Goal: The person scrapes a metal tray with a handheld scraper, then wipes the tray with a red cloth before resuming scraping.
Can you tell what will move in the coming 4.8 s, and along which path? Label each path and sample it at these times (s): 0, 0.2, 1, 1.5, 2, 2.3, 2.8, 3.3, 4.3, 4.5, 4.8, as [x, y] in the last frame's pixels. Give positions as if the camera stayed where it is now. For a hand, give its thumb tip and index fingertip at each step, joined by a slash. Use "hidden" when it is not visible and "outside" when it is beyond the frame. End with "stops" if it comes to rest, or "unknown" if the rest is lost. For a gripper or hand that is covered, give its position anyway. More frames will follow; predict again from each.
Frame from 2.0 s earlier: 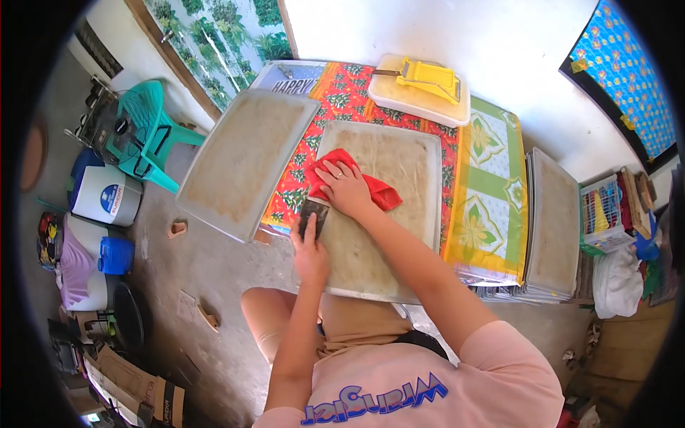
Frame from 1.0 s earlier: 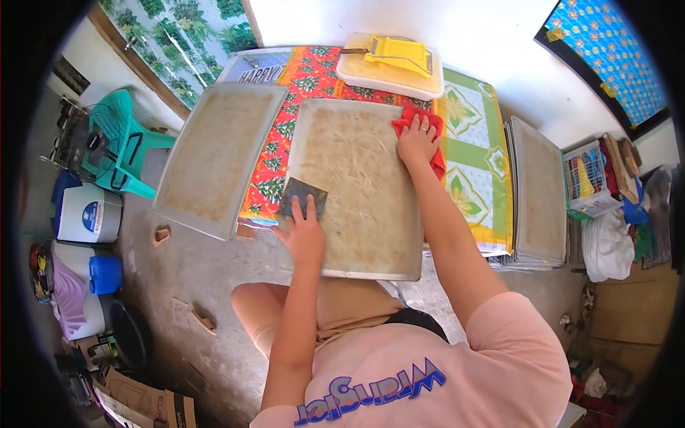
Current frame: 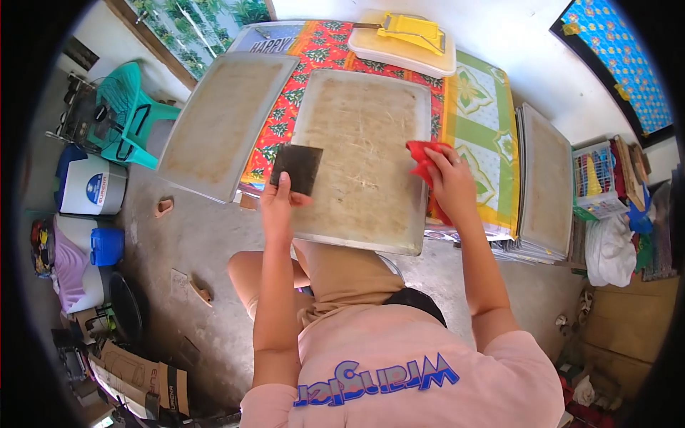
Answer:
dark rectangular scraper: [296, 169] [302, 185] [360, 181] [347, 184] [350, 183] [350, 182] [350, 183] [349, 181] [353, 187] [324, 175] [323, 163]
red cloth: [430, 168] [426, 127] [423, 118] stops
left hand: [283, 172]/[293, 174] [290, 185]/[298, 187] [352, 186]/[348, 190] [345, 194]/[344, 193] [346, 192]/[347, 187] [346, 190]/[346, 189] [346, 190]/[345, 189] [349, 191]/[348, 188] [348, 194]/[346, 193] [326, 182]/[325, 186] [323, 172]/[320, 177]
right hand: [432, 166]/[430, 151] [411, 120]/[411, 106] [398, 109]/[405, 102] stops

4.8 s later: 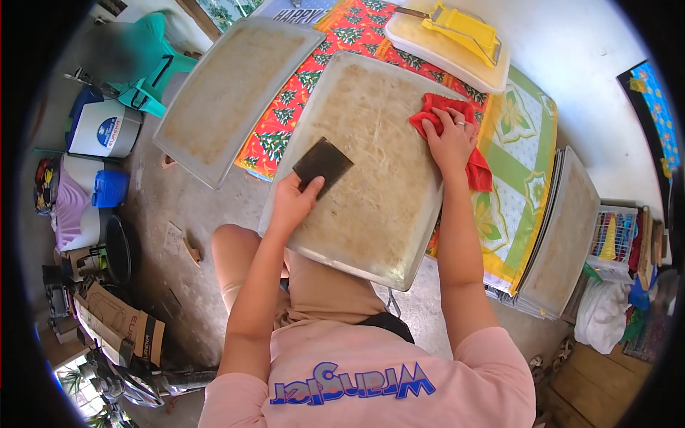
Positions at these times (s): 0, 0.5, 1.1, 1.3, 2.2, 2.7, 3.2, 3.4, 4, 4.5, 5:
dark rectangular scraper: [323, 167] [322, 179] [315, 187] [310, 197] [346, 229] [369, 245] [371, 246] [374, 242] [330, 101] [335, 97] [319, 78]
left hand: [321, 178]/[318, 181] [315, 187]/[313, 187] [308, 196]/[308, 194] [305, 206]/[305, 204] [336, 237]/[342, 232] [359, 252]/[355, 249] [363, 254]/[358, 249] [365, 253]/[358, 249] [332, 108]/[327, 113] [334, 102]/[330, 107] [323, 82]/[317, 91]

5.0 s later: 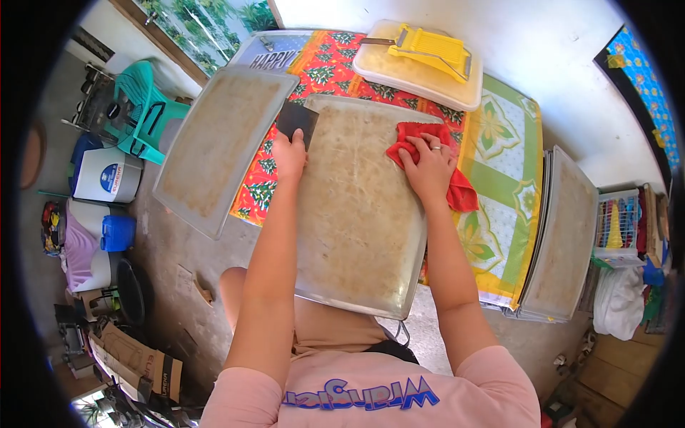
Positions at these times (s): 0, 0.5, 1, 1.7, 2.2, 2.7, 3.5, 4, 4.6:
dark rectangular scraper: [296, 125] [298, 125] [302, 121] [330, 126] [342, 124] [340, 123] [350, 122] [345, 118] [351, 120]
left hand: [300, 129]/[296, 137] [300, 131]/[297, 137] [305, 125]/[301, 133] [328, 132]/[325, 134] [339, 133]/[334, 130] [337, 132]/[333, 128] [341, 129]/[337, 123] [344, 124]/[342, 122] [346, 125]/[342, 122]

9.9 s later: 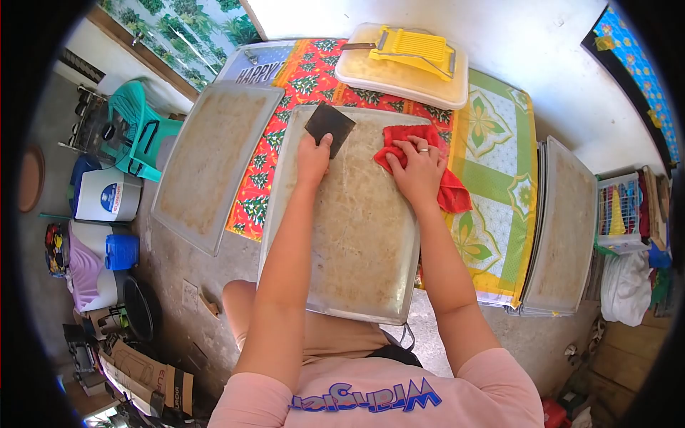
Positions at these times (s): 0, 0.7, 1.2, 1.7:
dark rectangular scraper: [330, 129] [343, 132] [348, 132] [352, 128]
left hand: [331, 136]/[329, 138] [339, 139]/[334, 137] [342, 140]/[337, 138] [347, 135]/[340, 134]

